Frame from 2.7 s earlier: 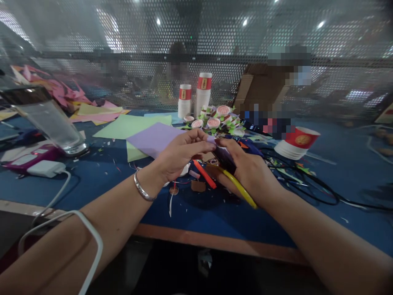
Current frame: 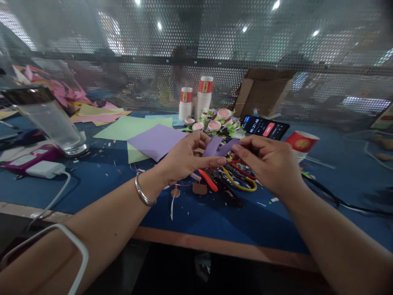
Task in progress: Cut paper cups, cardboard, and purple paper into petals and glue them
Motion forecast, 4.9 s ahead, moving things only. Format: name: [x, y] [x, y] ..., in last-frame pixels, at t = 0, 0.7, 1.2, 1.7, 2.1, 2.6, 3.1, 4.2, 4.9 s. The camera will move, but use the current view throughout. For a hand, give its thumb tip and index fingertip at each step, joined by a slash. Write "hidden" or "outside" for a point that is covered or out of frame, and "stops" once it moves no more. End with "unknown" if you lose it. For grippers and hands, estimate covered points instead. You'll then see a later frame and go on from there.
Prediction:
small folded purple paper strip: [219, 147] [212, 165] [214, 164] [217, 161] [222, 149] [220, 146] [219, 147] [216, 149] [199, 139]
left hand: [227, 161]/[212, 148] [226, 164]/[220, 174] [222, 166]/[215, 176] [225, 168]/[218, 177] [219, 159]/[212, 158] [213, 154]/[202, 144] [215, 156]/[204, 143] [210, 151]/[203, 137] [196, 130]/[195, 133]
right hand: [233, 148]/[231, 153] [223, 163]/[223, 172] [223, 161]/[219, 167] [227, 156]/[226, 162] [236, 148]/[235, 152] [234, 147]/[234, 150] [234, 149]/[235, 152] [225, 156]/[227, 159] [232, 164]/[232, 166]

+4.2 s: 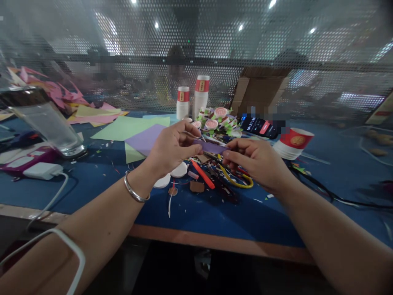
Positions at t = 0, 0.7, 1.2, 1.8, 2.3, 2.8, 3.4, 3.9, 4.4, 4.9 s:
scissors with yellow and red handles: [231, 170] [231, 170] [231, 169] [235, 157] [245, 143] [237, 156] [233, 162] [234, 163] [231, 164] [227, 159]
small folded purple paper strip: [212, 147] [195, 138] [196, 145] [199, 146] [192, 147] [195, 147] [198, 152] [201, 157] [202, 149] [206, 152]
left hand: [205, 149]/[198, 136] [192, 128]/[191, 132] [191, 134]/[195, 138] [198, 140]/[198, 141] [189, 135]/[192, 139] [193, 136]/[193, 140] [201, 140]/[202, 148] [207, 144]/[205, 153] [204, 146]/[204, 152] [208, 140]/[206, 146]
right hand: [220, 153]/[223, 157] [228, 162]/[228, 164] [233, 173]/[228, 163] [222, 159]/[224, 155] [253, 128]/[231, 134] [251, 128]/[212, 150] [235, 143]/[216, 169] [229, 143]/[217, 171] [221, 145]/[218, 169] [206, 160]/[221, 165]

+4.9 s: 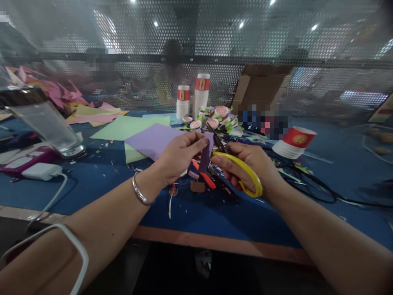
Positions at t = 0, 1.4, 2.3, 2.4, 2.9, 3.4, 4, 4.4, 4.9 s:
scissors with yellow and red handles: [228, 159] [246, 152] [248, 147] [247, 147] [250, 143] [235, 156] [230, 157] stops
small folded purple paper strip: [206, 152] [228, 157] [215, 150] [214, 149] [210, 144] [209, 147] stops
left hand: [208, 139]/[207, 146] [226, 164]/[234, 169] [217, 153]/[210, 143] [217, 151]/[213, 140] [212, 147]/[206, 133] [213, 149]/[209, 135] [213, 147]/[206, 133] [212, 147]/[199, 131] [210, 146]/[195, 132]
right hand: [207, 160]/[222, 165] [225, 146]/[236, 163] [227, 141]/[235, 150] [229, 140]/[233, 149] [241, 141]/[235, 138] [213, 160]/[224, 153] [216, 157]/[222, 151] [220, 155]/[225, 150] [219, 153]/[226, 153]

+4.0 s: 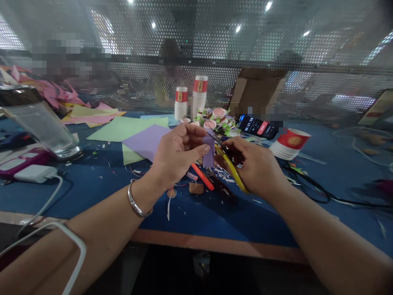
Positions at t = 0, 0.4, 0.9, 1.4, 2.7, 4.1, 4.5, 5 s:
scissors with yellow and red handles: [228, 158] [227, 158] [227, 157] [239, 152] [243, 154] [236, 165] stops
small folded purple paper strip: [208, 149] [207, 149] [207, 148] [212, 160] [213, 159] [212, 153] [213, 155] [215, 158]
left hand: [212, 149]/[204, 135] [211, 148]/[198, 133] [208, 148]/[194, 133] [210, 164]/[206, 145] [221, 155]/[219, 163] [222, 147]/[219, 151] [221, 147]/[219, 153] [221, 147]/[219, 157]
right hand: [214, 158]/[220, 153] [218, 156]/[223, 151] [217, 155]/[224, 155] [216, 151]/[233, 159] [220, 153]/[232, 159] [210, 160]/[215, 166] [212, 158]/[212, 163] [212, 156]/[222, 168]

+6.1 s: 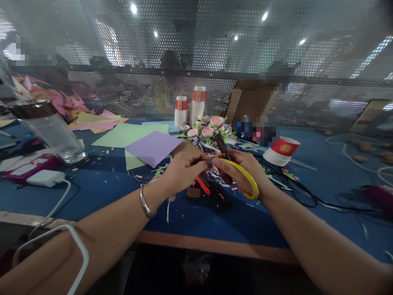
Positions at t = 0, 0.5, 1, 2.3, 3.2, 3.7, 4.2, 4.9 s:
scissors with yellow and red handles: [231, 164] [229, 165] [231, 161] [221, 152] [220, 164] [222, 165] [222, 167] [223, 159]
small folded purple paper strip: [208, 163] [201, 166] [199, 160] [193, 144] stops
left hand: [209, 163]/[208, 169] [206, 169]/[207, 177] [209, 164]/[208, 167] [206, 147]/[204, 150] [205, 146]/[204, 148] [205, 146]/[205, 148] [205, 146]/[204, 151] [205, 148]/[204, 153]
right hand: [210, 163]/[217, 166] [206, 168]/[213, 169] [210, 165]/[215, 165] [203, 150]/[210, 155] [209, 162]/[211, 164] [205, 162]/[213, 168] [205, 164]/[218, 171] [207, 157]/[214, 165]

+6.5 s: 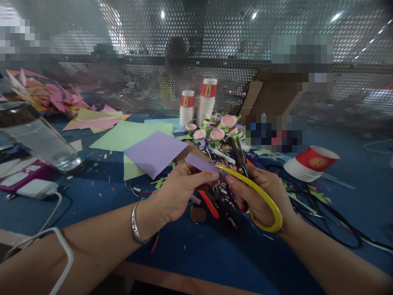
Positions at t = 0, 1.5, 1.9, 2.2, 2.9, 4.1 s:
scissors with yellow and red handles: [246, 180] [232, 189] [232, 189] [232, 189] [235, 190] [250, 183]
small folded purple paper strip: [205, 166] [199, 162] [197, 161] [198, 161] [198, 161] [214, 177]
left hand: [221, 173]/[217, 176] [215, 165]/[215, 171] [214, 164]/[214, 170] [215, 165]/[215, 170] [215, 164]/[214, 171] [229, 192]/[228, 185]
right hand: [222, 178]/[238, 192] [216, 184]/[220, 183] [217, 184]/[219, 183] [219, 184]/[220, 183] [216, 185]/[228, 194] [222, 184]/[239, 197]

